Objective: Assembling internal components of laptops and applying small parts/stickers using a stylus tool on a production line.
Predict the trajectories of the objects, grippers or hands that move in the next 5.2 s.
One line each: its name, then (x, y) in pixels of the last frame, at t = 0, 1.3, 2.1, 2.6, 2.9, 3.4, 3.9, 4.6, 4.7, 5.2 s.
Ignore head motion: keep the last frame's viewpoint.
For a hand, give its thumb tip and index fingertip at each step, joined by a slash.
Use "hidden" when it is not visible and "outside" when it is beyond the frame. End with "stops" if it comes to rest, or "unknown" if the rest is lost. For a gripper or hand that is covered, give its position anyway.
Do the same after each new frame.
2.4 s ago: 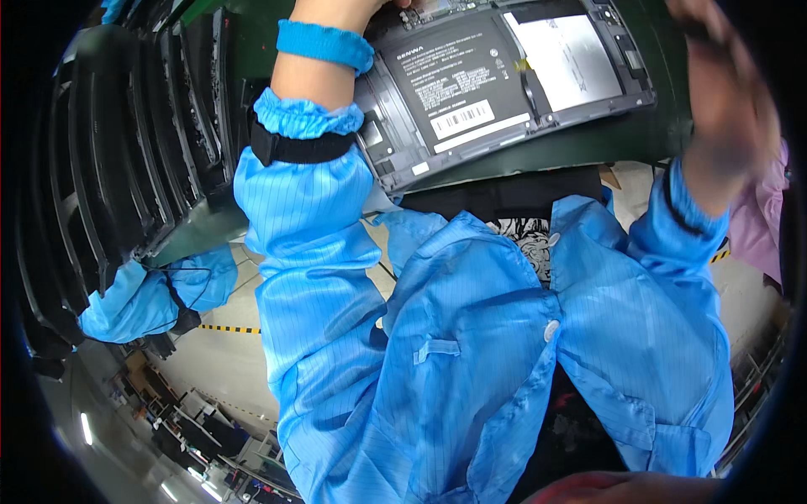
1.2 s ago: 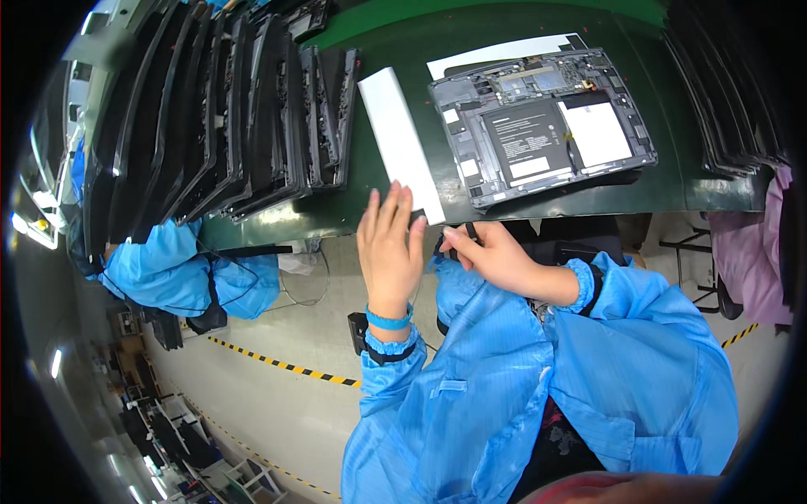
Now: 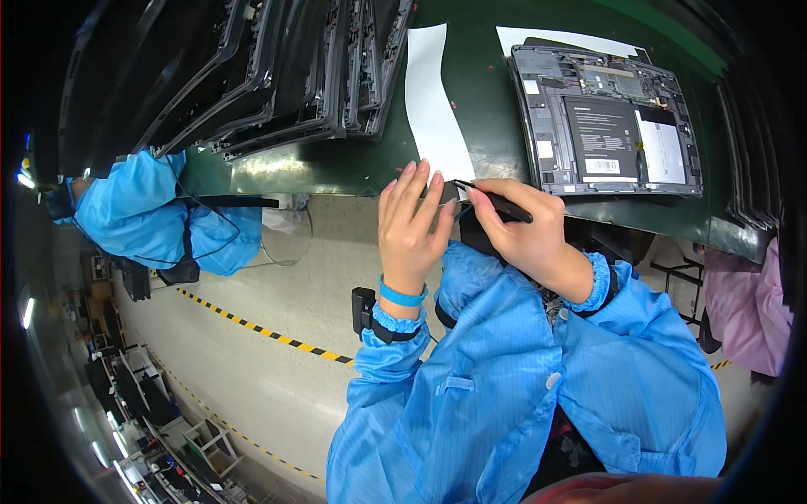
black tweezers: (494, 202) (632, 207) (623, 69) (631, 70) (632, 69) (629, 68) (621, 68) (637, 61) (665, 107) (542, 217)
white sticker backing strip: (435, 111) (429, 113) (455, 89) (455, 89) (455, 89) (455, 89) (455, 89) (455, 89) (455, 89) (467, 119)
left hand: (444, 202)/(439, 173) (445, 187)/(440, 181) (560, 145)/(564, 101) (558, 143)/(564, 102) unknown
right hand: (474, 196)/(480, 186) (615, 195)/(602, 187) (610, 55)/(597, 58) (616, 56)/(603, 54) (615, 55)/(604, 55) (609, 56)/(597, 55) (607, 56)/(596, 60) (622, 52)/(607, 54) (636, 97)/(618, 98) (523, 217)/(527, 202)

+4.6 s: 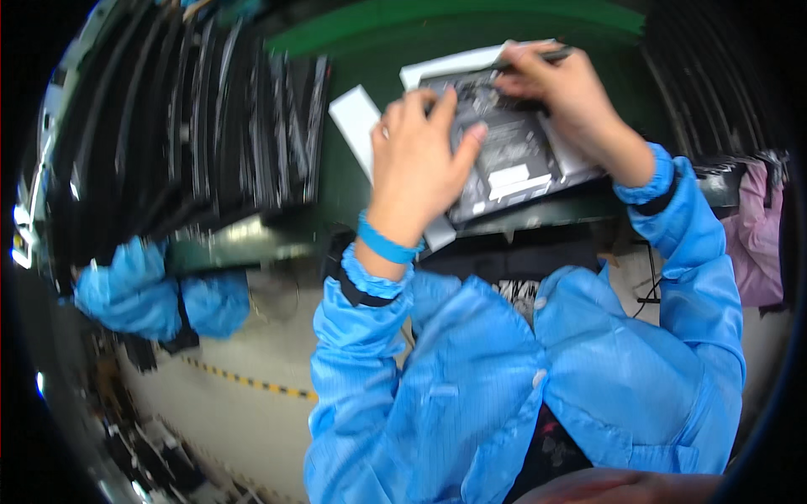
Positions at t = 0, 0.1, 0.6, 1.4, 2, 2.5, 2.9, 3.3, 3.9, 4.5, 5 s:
black tweezers: (530, 60) (558, 98) (469, 236) (466, 247) (465, 248) (481, 252) (637, 69) (596, 58) (595, 70) stops
white sticker backing strip: (366, 141) (366, 141) (394, 162) (395, 163) (392, 164) (395, 157) (377, 133) stops
left hand: (466, 134)/(443, 97) (417, 168)/(405, 138) (408, 230)/(402, 200) (410, 230)/(404, 202) (408, 232)/(401, 205) (406, 229)/(401, 200) (468, 146)/(462, 125) (570, 158)/(575, 107) (563, 169)/(578, 125) (561, 169)/(580, 127) (569, 171)/(585, 122)
right hand: (509, 59)/(501, 65) (522, 101)/(511, 107) (451, 241)/(452, 227) (449, 246)/(448, 232) (445, 247)/(448, 234) (463, 245)/(456, 233) (621, 60)/(604, 56) (590, 52)/(575, 54) (586, 66)/(576, 68) stops

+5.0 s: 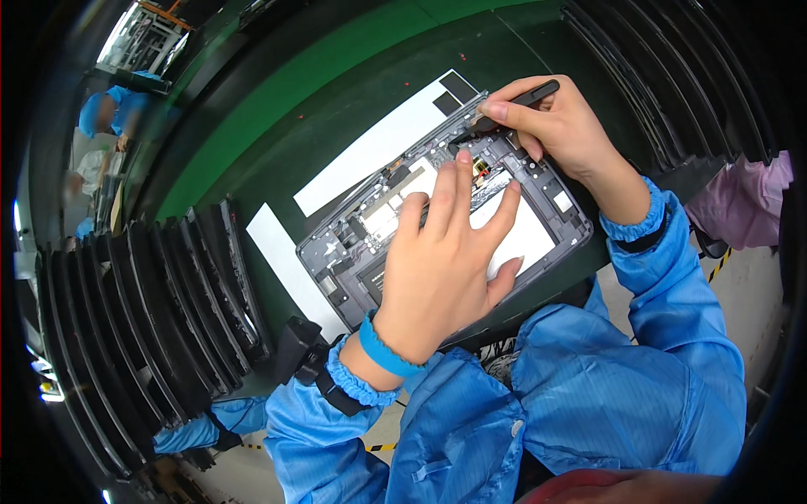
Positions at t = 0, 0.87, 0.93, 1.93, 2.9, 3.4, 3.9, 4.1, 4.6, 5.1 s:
open laptop chassis with battery: (444, 220) (428, 220) (430, 221) (313, 32) (276, 72) stops
black tweezers: (511, 108) (550, 134) (550, 134) hidden hidden hidden hidden hidden hidden (484, 47)
strip of black stickers: hidden hidden hidden hidden hidden hidden hidden (318, 265) (303, 268) (280, 255)
left hand: (508, 257)/(513, 190) (377, 338)/(340, 308) (391, 336)/(350, 307) (260, 87)/(248, 82) unknown
right hand: (491, 112)/(483, 111) (549, 169)/(535, 141) (545, 181)/(534, 149) (501, 271)/(502, 205) (505, 277)/(507, 219) (510, 270)/(509, 214) (517, 266)/(519, 211) (514, 269)/(510, 216) (536, 252)/(530, 198) (464, 47)/(464, 55)

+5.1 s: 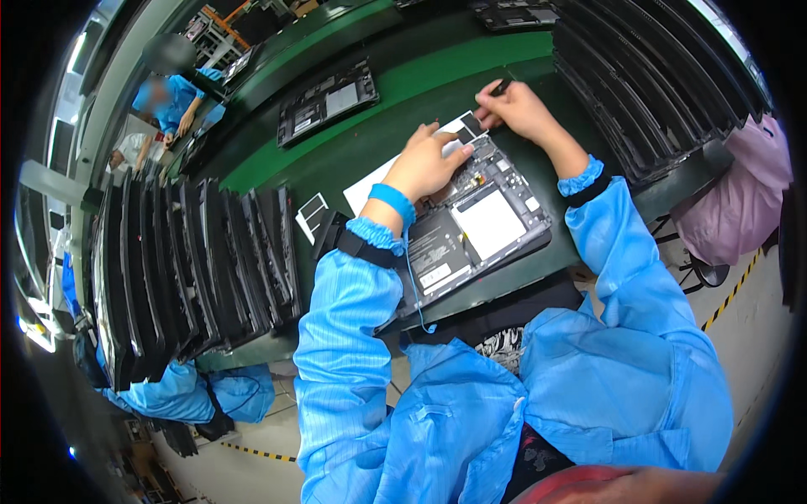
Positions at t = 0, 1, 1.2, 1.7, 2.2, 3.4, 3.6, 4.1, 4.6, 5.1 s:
black tweezers: (494, 93) (494, 106) (494, 105) (498, 95) (472, 151) (471, 156) (480, 142) (471, 141) (340, 181) (336, 184)
left hand: (467, 148)/(452, 137) (479, 160)/(464, 138) (479, 159)/(464, 138) (471, 153)/(460, 140) (423, 180)/(420, 194) (427, 183)/(410, 201) (427, 181)/(406, 204) (367, 277)/(341, 250) (356, 231)/(326, 216) (357, 232)/(326, 215)
right hand: (478, 93)/(480, 99) (480, 112)/(480, 109) (481, 114)/(480, 111) (485, 92)/(478, 93) (459, 153)/(453, 154) (456, 160)/(453, 158) (462, 144)/(456, 143) (454, 141)/(449, 140) (331, 185)/(337, 182) (326, 189)/(334, 188)

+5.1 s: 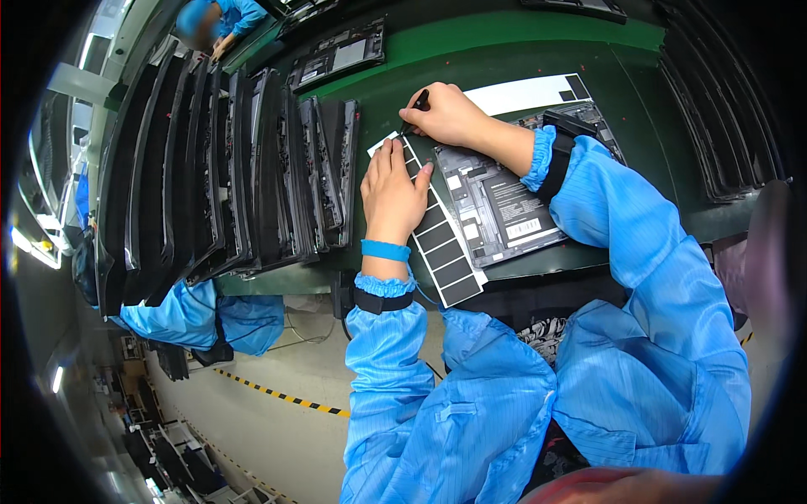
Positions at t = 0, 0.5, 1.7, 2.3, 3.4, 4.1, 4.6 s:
black tweezers: (415, 110) (413, 111) (530, 123) (532, 120) (401, 109) (503, 64) (611, 99)
left hand: (427, 167)/(394, 141) (426, 167)/(392, 141) (481, 182)/(477, 164) (510, 201)/(501, 160) (411, 159)/(381, 144) (402, 154)/(381, 142) (587, 192)/(591, 156)
right hand: (403, 112)/(410, 114) (404, 118)/(407, 113) (518, 118)/(508, 122) (520, 116)/(508, 116) (392, 117)/(396, 115) (478, 65)/(472, 67) (600, 90)/(591, 92)

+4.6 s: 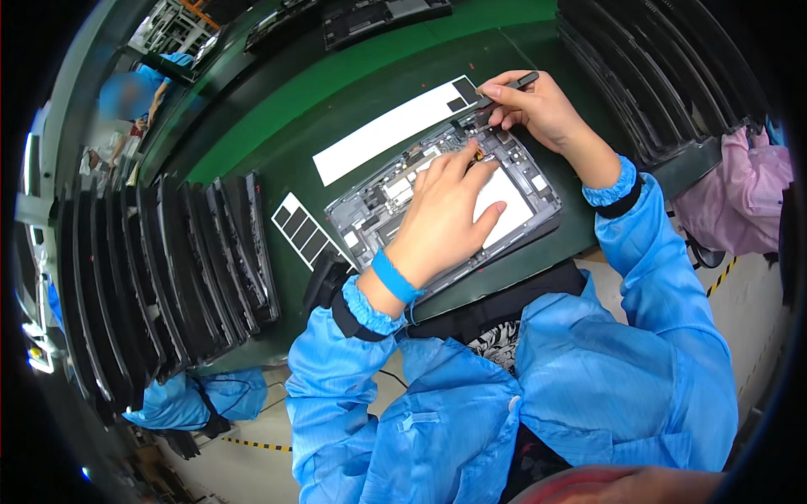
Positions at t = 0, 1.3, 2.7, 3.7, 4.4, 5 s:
open laptop chassis with battery: (444, 208) (444, 208) (259, 88) (202, 136) stops
open laptop chassis with battery: (385, 18) (385, 18) (385, 18) (330, 30) (462, 210) (475, 205)
black tweezers: (504, 92) (509, 82) hidden hidden hidden (490, 69)
left hand: (495, 205)/(492, 164) (497, 215)/(494, 165) (381, 274)/(352, 245) (376, 274)/(349, 245) (414, 290)/(352, 255) (472, 126)/(448, 105)
right hand: (490, 87)/(481, 91) (489, 86)/(476, 84) (297, 54)/(302, 37) outside (548, 174)/(541, 147) (470, 75)/(471, 78)

